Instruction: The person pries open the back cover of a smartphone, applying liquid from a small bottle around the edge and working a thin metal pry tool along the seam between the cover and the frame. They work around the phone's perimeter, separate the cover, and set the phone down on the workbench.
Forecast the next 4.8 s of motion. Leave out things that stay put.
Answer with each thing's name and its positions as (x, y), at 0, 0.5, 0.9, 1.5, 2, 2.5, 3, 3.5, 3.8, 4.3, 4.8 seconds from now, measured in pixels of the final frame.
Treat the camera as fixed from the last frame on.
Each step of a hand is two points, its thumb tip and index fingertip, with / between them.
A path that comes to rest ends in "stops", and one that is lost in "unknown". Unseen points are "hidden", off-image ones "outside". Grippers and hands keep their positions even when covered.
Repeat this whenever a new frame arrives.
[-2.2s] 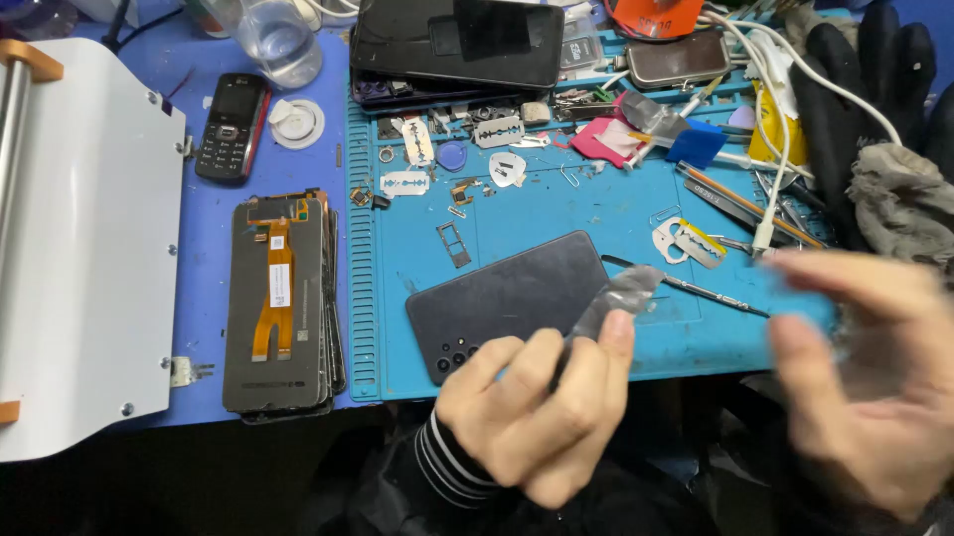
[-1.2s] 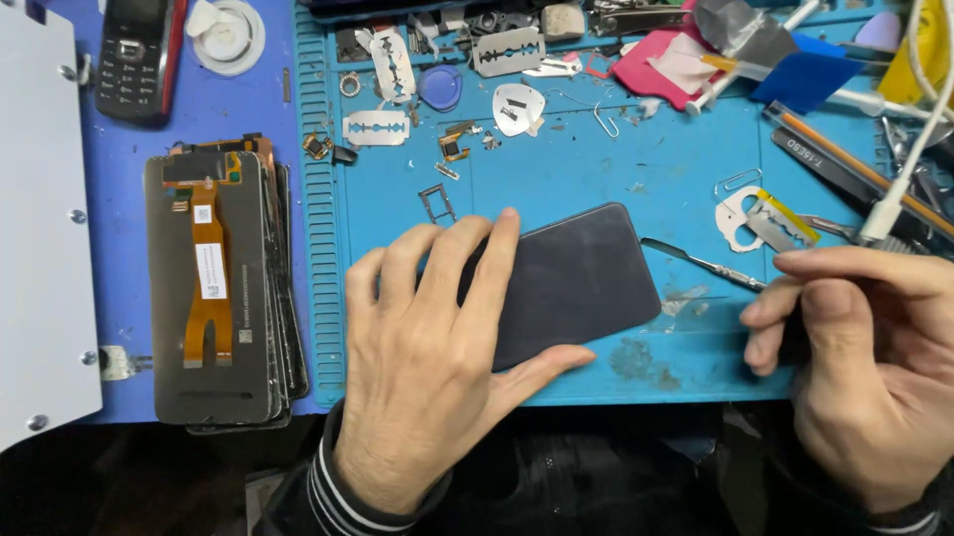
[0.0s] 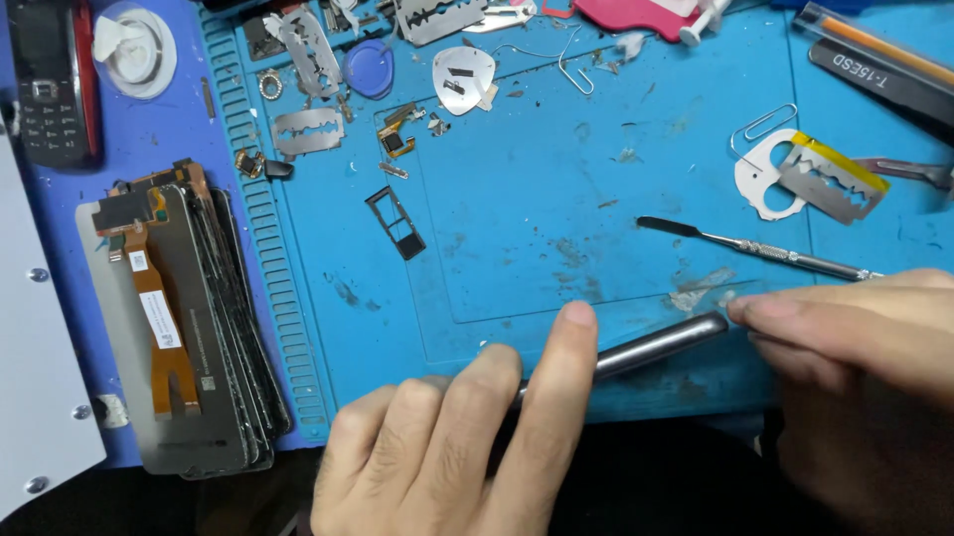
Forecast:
dark gray smartphone: (599, 366) (567, 374) (533, 378) (524, 374) (556, 377) (563, 378) (565, 383) (566, 399) (577, 410) (596, 429) (582, 464)
left hand: (545, 373)/(578, 309) (530, 360)/(568, 314) (523, 378)/(561, 313) (529, 372)/(561, 314) (542, 378)/(571, 316) (557, 376)/(573, 322) (557, 374)/(576, 327) (560, 400)/(580, 327) (561, 401)/(582, 330) (560, 424)/(584, 338) (559, 451)/(592, 344)
right hand: (781, 331)/(757, 322) (772, 356)/(735, 320) (772, 342)/(744, 306) (771, 298)/(751, 301) (748, 327)/(726, 318) (742, 340)/(725, 318) (751, 371)/(760, 319) (742, 338)/(731, 319) (723, 357)/(710, 335) (731, 360)/(722, 321) (741, 457)/(768, 380)

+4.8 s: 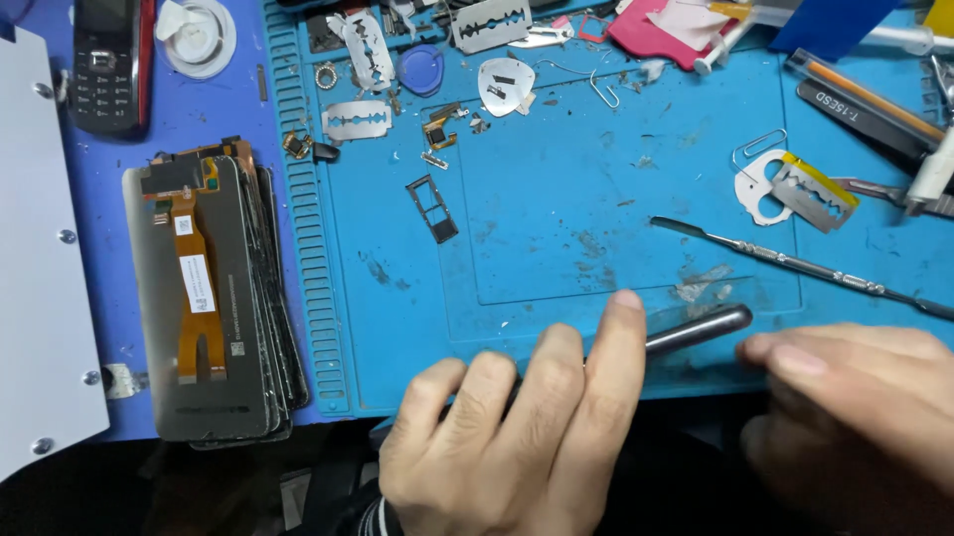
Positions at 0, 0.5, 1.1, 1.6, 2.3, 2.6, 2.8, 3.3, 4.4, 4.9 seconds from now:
dark gray smartphone: (647, 344) (575, 378) (644, 432) (645, 380) (694, 456) (725, 446) (734, 439) (738, 447) (744, 440) (765, 432)
left hand: (609, 370)/(628, 295) (646, 371)/(468, 273) (717, 423)/(544, 356) (688, 365)/(555, 335) (750, 486)/(616, 421) (761, 462)/(636, 406) (767, 444)/(635, 406) (771, 475)/(647, 411) (785, 461)/(658, 405) (803, 453)/(652, 410)
right hand: (748, 431)/(773, 351) (830, 403)/(784, 381) (833, 358)/(833, 344) (844, 338)/(820, 304) (873, 414)/(883, 337) (885, 470)/(887, 364) (854, 423)/(892, 378) (868, 408)/(909, 374) (874, 490)/(893, 411) (878, 466)/(906, 408)

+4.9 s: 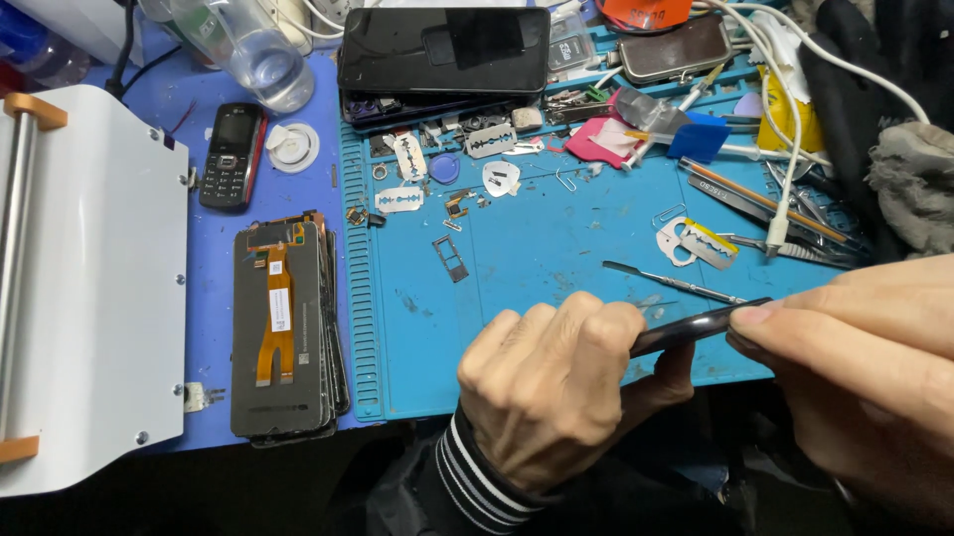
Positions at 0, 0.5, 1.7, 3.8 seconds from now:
dark gray smartphone: (678, 332) (682, 329) (640, 338) (436, 403)
left hand: (696, 335)/(619, 338) (701, 350)/(613, 337) (672, 354)/(573, 342) (401, 326)/(441, 318)
right hand: (759, 374)/(751, 319) (777, 320)/(783, 311) (750, 307)/(766, 311) (759, 58)/(742, 33)

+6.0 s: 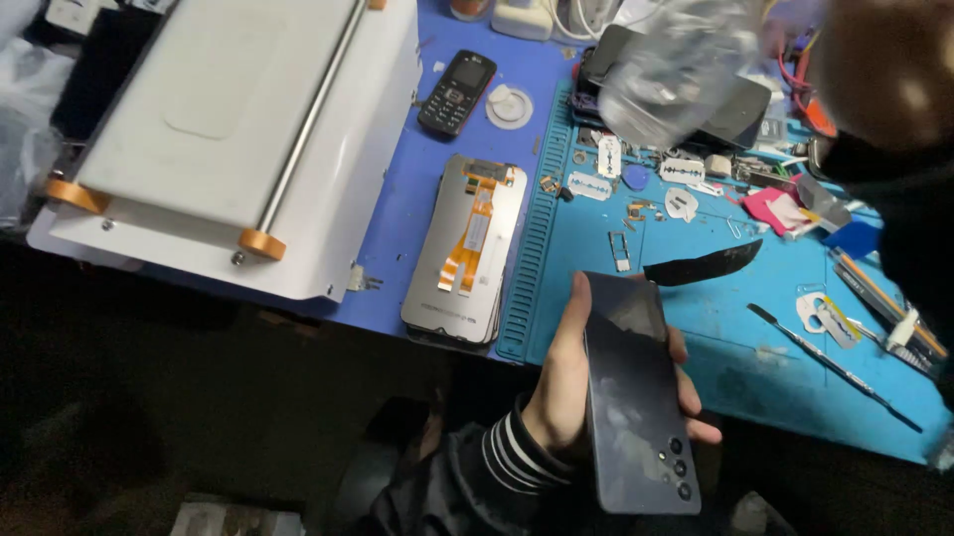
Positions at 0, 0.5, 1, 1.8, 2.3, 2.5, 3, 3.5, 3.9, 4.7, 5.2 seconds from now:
dark gray smartphone: (638, 395) (645, 379) (710, 285) (778, 276) (783, 275) (786, 277) (792, 297) (798, 298) (793, 289) (782, 293) (776, 288)
thin black pry strip: (704, 266) (709, 254) (832, 177) hidden hidden hidden hidden hidden hidden hidden hidden
small clear plastic bottle: (678, 71) outside (570, 7) stops
left hand: (579, 274)/(682, 365) (580, 269)/(702, 344) (692, 188)/(785, 255) (768, 221)/(821, 211) (758, 261)/(821, 245) (758, 264)/(822, 250) (767, 291)/(833, 261) (760, 289)/(834, 269) (753, 276)/(826, 259) (743, 285)/(819, 266) (728, 280)/(808, 256)
right hand: (834, 113)/(833, 87) outside (851, 177)/(875, 122) (868, 225)/(860, 212) (902, 266)/(855, 256) (907, 272)/(858, 266) outside/(904, 263) outside/(912, 272) outside/(882, 283) (921, 304)/(857, 286) (842, 263)/(839, 278)

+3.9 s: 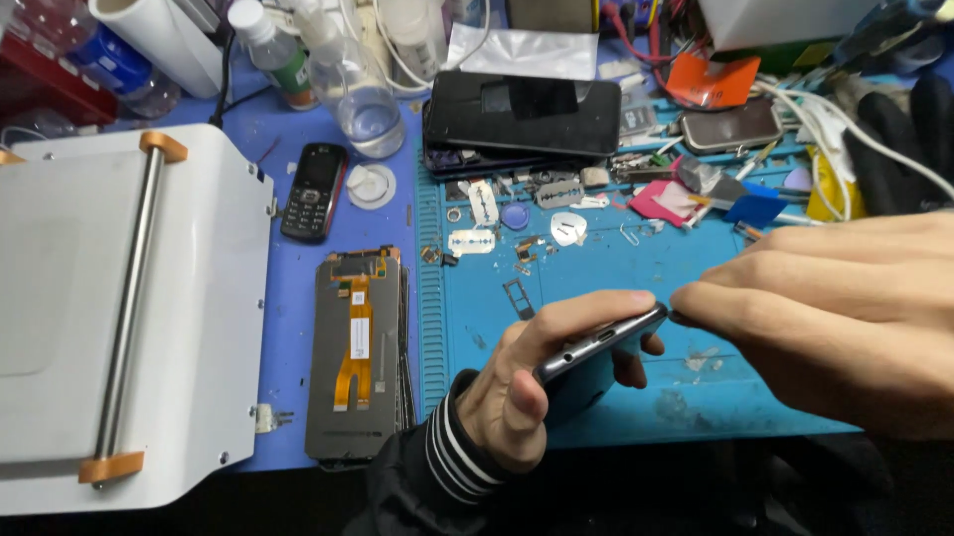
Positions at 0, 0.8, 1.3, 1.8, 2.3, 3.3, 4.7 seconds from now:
dark gray smartphone: (592, 362) (587, 367) (578, 364) (567, 362) (573, 376) (579, 370) (563, 366)
left hand: (524, 384)/(635, 302) (525, 390)/(631, 311) (508, 391)/(618, 304) (505, 399)/(609, 304) (509, 405)/(616, 310) (509, 379)/(610, 296) (495, 381)/(602, 298)
right hand: (727, 326)/(675, 327) (719, 334)/(669, 323) (656, 297)/(657, 314) (644, 297)/(645, 307) (675, 299)/(646, 313) (665, 287)/(643, 297) (649, 280)/(640, 297)

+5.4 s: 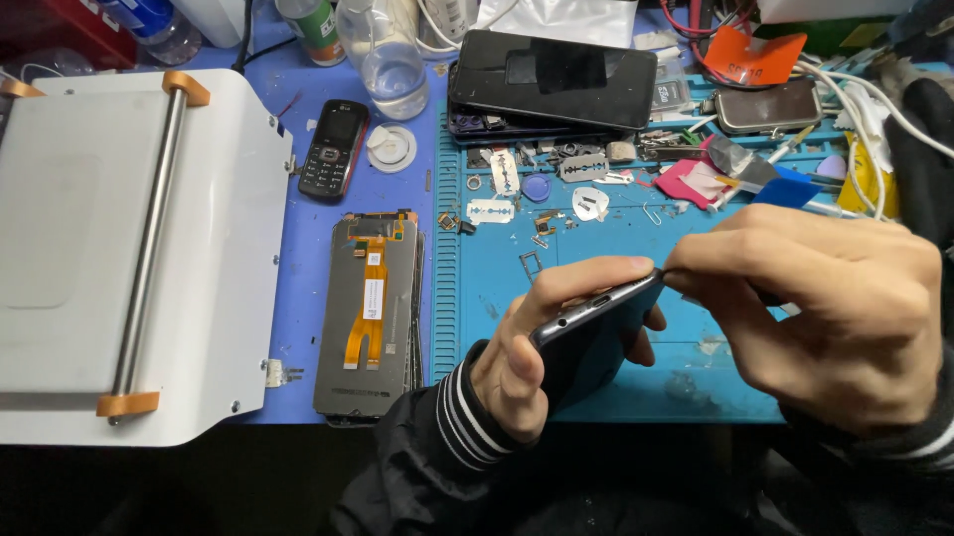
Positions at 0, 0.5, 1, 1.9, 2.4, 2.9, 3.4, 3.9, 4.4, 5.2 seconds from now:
dark gray smartphone: (592, 335) (594, 351) (614, 339) (613, 345) (607, 347) (595, 342) (583, 344) (565, 334) (569, 340) (579, 354)
left hand: (519, 348)/(635, 271) (531, 344)/(638, 270) (546, 342)/(651, 268) (541, 347)/(641, 278) (538, 345)/(637, 273) (526, 333)/(638, 268) (510, 332)/(616, 263) (485, 296)/(555, 246) (474, 285)/(553, 256) (507, 320)/(594, 287)
right hand: (684, 247)/(672, 275) (695, 284)/(685, 269) (715, 257)/(689, 265) (682, 277)/(681, 283) (672, 274)/(663, 290) (658, 290)/(651, 301) (637, 332)/(626, 336) (622, 347)/(615, 344) (625, 350)/(627, 361) (634, 290)/(631, 304)

